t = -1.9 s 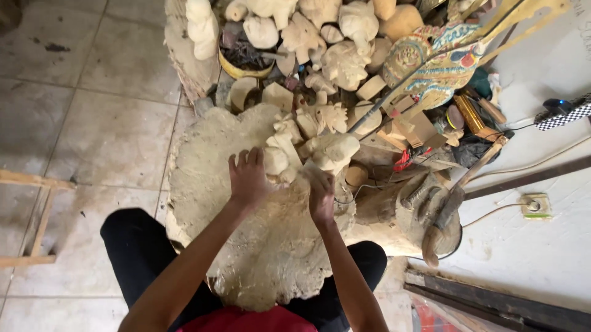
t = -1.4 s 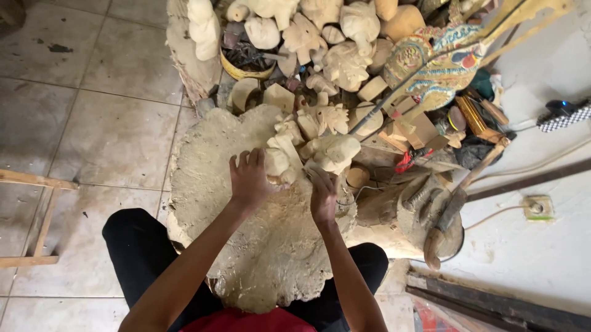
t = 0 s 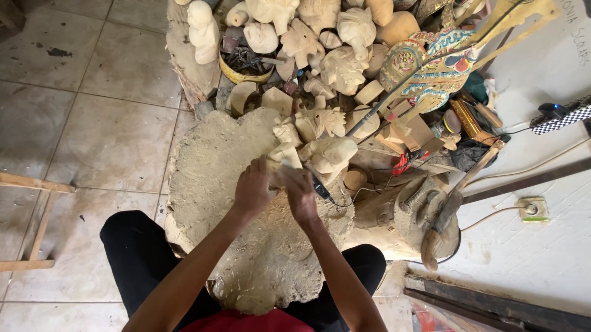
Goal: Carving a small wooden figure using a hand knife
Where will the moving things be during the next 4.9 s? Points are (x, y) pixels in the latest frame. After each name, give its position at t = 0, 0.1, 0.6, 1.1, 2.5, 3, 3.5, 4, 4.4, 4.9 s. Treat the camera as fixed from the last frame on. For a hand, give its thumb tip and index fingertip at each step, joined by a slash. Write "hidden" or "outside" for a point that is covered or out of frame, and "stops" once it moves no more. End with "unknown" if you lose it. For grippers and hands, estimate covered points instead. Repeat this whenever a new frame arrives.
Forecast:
small pale carved wooden figure: (282, 163) (281, 163) (283, 169) (284, 163) (279, 167) (283, 160) (286, 174) (284, 176) (279, 169) (278, 177)
small gray sandpaper piece: (287, 171) (285, 170) (306, 171) (286, 170) (300, 157) (311, 168) (302, 170) (299, 173) (297, 170) (294, 168)
left hand: (277, 185)/(263, 157) (277, 188)/(263, 157) (273, 184)/(267, 156) (276, 186)/(268, 156) (273, 194)/(257, 162) (265, 166)/(269, 137) (270, 173)/(288, 164) (288, 191)/(290, 155) (284, 188)/(276, 161) (274, 185)/(277, 157)
right hand: (281, 175)/(278, 171) (279, 179)/(276, 174) (305, 173)/(300, 169) (282, 183)/(276, 176) (300, 165)/(294, 159) (315, 171)/(309, 160) (303, 171)/(297, 163) (301, 177)/(296, 168) (289, 172)/(281, 168) (294, 177)/(290, 168)

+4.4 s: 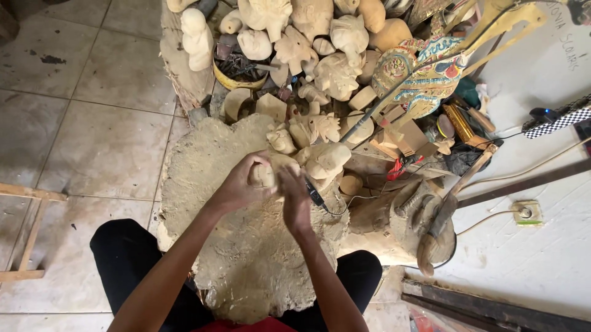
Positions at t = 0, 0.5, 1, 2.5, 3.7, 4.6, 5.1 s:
small pale carved wooden figure: (272, 173) (272, 182) (276, 186) (272, 177) (280, 189) (277, 188) (274, 180)
left hand: (277, 192)/(269, 166) (268, 189)/(270, 162) (271, 194)/(275, 167) (266, 181)/(264, 165) (263, 202)/(274, 175) (267, 200)/(271, 173) (262, 188)/(262, 166)
right hand: (282, 177)/(275, 172) (289, 181)/(284, 173) (288, 182)/(283, 172) (288, 187)/(278, 179) (299, 172)/(287, 166) (298, 190)/(292, 177) (300, 185)/(293, 172)

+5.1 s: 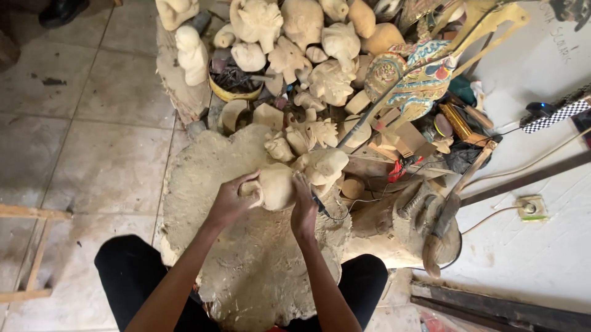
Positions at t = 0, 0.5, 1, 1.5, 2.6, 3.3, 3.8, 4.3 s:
small gray sandpaper piece: hidden hidden (266, 185) (268, 187) hidden (287, 186) (273, 194) (276, 184)
left hand: (261, 196)/(260, 174) (268, 203)/(251, 169) (261, 205)/(251, 174) (268, 205)/(256, 178) (275, 200)/(258, 173) (274, 207)/(258, 169) (273, 210)/(254, 168) (263, 201)/(253, 167)
right hand: (299, 190)/(291, 178) (295, 182)/(288, 174) (255, 197)/(262, 189) (263, 200)/(259, 196) (275, 194)/(276, 191) (289, 188)/(281, 182) (274, 203)/(267, 198) (262, 197)/(265, 187)

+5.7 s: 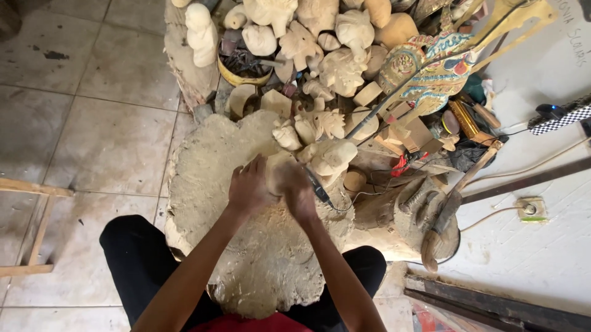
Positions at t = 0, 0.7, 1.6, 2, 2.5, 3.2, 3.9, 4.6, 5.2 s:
small gray sandpaper piece: hidden hidden hidden hidden (284, 174) (295, 170) (297, 164) (284, 170) (296, 165)
left hand: (280, 192)/(264, 158) (277, 200)/(266, 159) (275, 202)/(265, 165) (277, 207)/(265, 165) (279, 203)/(261, 169) (289, 205)/(276, 155) (285, 202)/(271, 151) stops
right hand: (280, 177)/(282, 172) (281, 176)/(279, 173) (286, 170)/(282, 166) (271, 174)/(268, 171) (279, 186)/(271, 182) (290, 179)/(285, 173) (292, 172)/(287, 165) (279, 181)/(275, 175) (290, 175)/(287, 170)

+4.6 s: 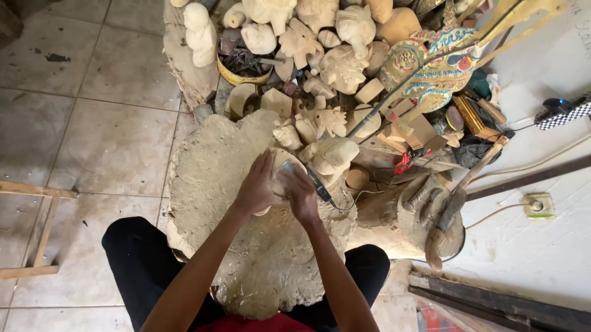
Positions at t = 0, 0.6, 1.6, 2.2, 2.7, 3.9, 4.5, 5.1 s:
small gray sandpaper piece: (286, 170) (298, 165) (299, 158) (286, 170) (286, 171) (287, 168) (290, 164) (287, 179)
left hand: (287, 203)/(273, 152) (286, 200)/(274, 149) (290, 203)/(274, 153) (288, 202)/(275, 151) (286, 199)/(275, 150) (292, 205)/(275, 151) (289, 203)/(274, 151) (285, 200)/(292, 165)
right hand: (280, 181)/(277, 175) (292, 175)/(289, 170) (292, 167)/(291, 160) (274, 185)/(276, 176) (274, 185)/(274, 176) (285, 188)/(281, 175) (289, 178)/(290, 173) (299, 190)/(305, 167)

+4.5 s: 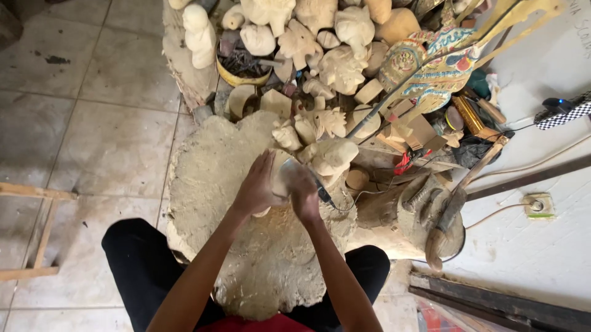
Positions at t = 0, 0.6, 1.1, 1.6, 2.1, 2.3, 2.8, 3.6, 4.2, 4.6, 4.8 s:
small gray sandpaper piece: (289, 165) (286, 179) (288, 171) (281, 169) (271, 165) hidden hidden hidden hidden hidden hidden
left hand: (289, 203)/(274, 152) (285, 200)/(291, 165) (282, 187)/(291, 163) (286, 178)/(289, 156) (270, 177)/(284, 161) (276, 180)/(284, 163) (280, 174)/(283, 171) (282, 183)/(291, 177) (277, 173)/(281, 171) (286, 171)/(289, 170) (282, 164)/(285, 163)
right hand: (289, 178)/(289, 173) (299, 190)/(304, 168) (280, 201)/(303, 161) (274, 204)/(296, 161) (287, 193)/(289, 169) (283, 195)/(292, 169) (277, 194)/(292, 173) (285, 190)/(297, 175) stops

